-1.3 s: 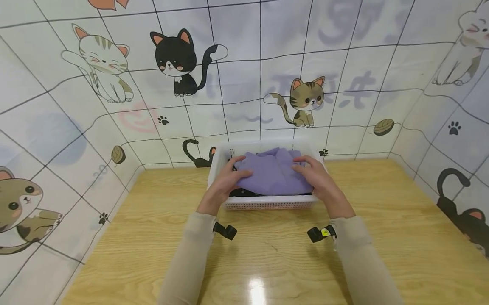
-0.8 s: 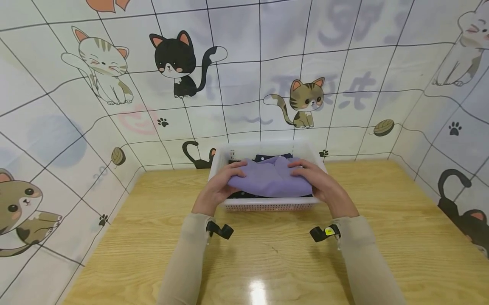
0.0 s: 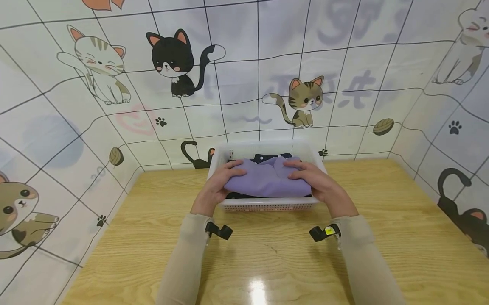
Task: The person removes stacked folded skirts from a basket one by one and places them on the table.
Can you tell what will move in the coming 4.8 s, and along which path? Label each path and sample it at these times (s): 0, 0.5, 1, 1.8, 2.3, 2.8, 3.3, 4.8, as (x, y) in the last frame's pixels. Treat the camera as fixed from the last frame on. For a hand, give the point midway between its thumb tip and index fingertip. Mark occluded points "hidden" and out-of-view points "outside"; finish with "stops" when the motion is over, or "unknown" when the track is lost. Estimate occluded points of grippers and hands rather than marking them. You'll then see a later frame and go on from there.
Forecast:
folded purple skirt: (267, 178) (268, 178) (267, 173) (270, 163) (269, 161) (266, 162) (253, 164) (171, 178)
left hand: (249, 166) (250, 170) (250, 165) (247, 156) (245, 154) (240, 155) (229, 155) (156, 168)
right hand: (288, 170) (289, 169) (292, 164) (295, 154) (295, 153) (293, 154) (280, 155) (197, 172)

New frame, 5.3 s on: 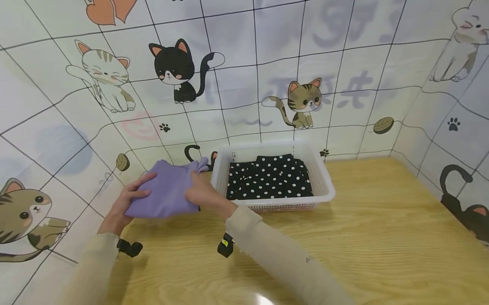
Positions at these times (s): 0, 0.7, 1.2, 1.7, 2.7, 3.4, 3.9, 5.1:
folded purple skirt: (167, 190) (173, 200) stops
left hand: (154, 182) (164, 192) (165, 194) (160, 198) (207, 165) (250, 169) (255, 174) (256, 178)
right hand: (194, 181) (201, 194) (206, 195) (195, 204) (273, 158) (294, 165) (294, 168) (292, 177)

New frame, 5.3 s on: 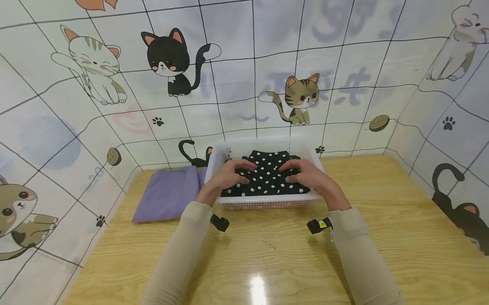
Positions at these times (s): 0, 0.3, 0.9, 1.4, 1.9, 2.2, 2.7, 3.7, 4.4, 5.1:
black polka-dot skirt: (266, 175) (266, 174) (268, 172) (270, 171) (271, 170) (271, 171) (272, 172) (265, 167) (262, 159) (262, 155)
left hand: (255, 175) (246, 167) (245, 163) (250, 166) (252, 168) (251, 168) (254, 162) (245, 163) (241, 164) (239, 159)
right hand: (287, 175) (287, 175) (296, 164) (301, 159) (302, 159) (300, 160) (299, 163) (293, 164) (295, 159) (297, 158)

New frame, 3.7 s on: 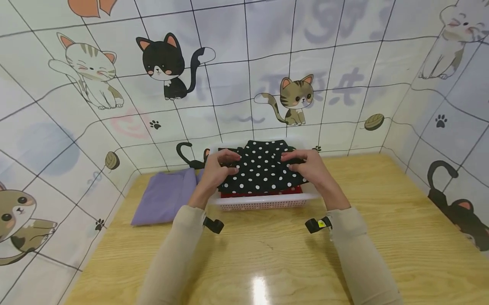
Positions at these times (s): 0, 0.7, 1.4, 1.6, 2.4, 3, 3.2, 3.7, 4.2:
black polka-dot skirt: (261, 168) (252, 160) (248, 156) (247, 155) (267, 157) (309, 151) (326, 153) (354, 158) (371, 165)
left hand: (241, 164) (236, 165) (234, 161) (234, 161) (248, 165) (286, 157) (301, 158) (336, 162) (356, 168)
right hand: (289, 164) (290, 159) (292, 158) (292, 158) (308, 156) (349, 153) (364, 154) (393, 152) (401, 155)

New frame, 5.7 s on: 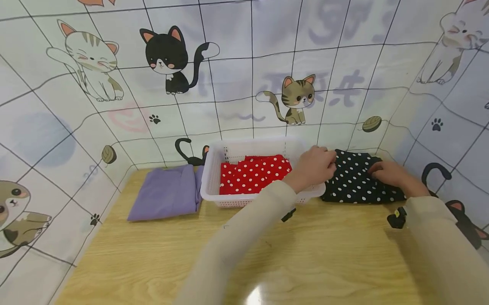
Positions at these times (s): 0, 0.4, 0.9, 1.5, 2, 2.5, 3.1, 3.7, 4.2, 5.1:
left hand: (335, 165) (285, 153) (244, 151) (237, 163) (241, 173) (244, 172) (246, 176) (244, 172) (242, 167) (236, 162)
right hand: (378, 173) (366, 147) (310, 140) (289, 162) (284, 170) (285, 168) (280, 167) (278, 169) (282, 164) (295, 161)

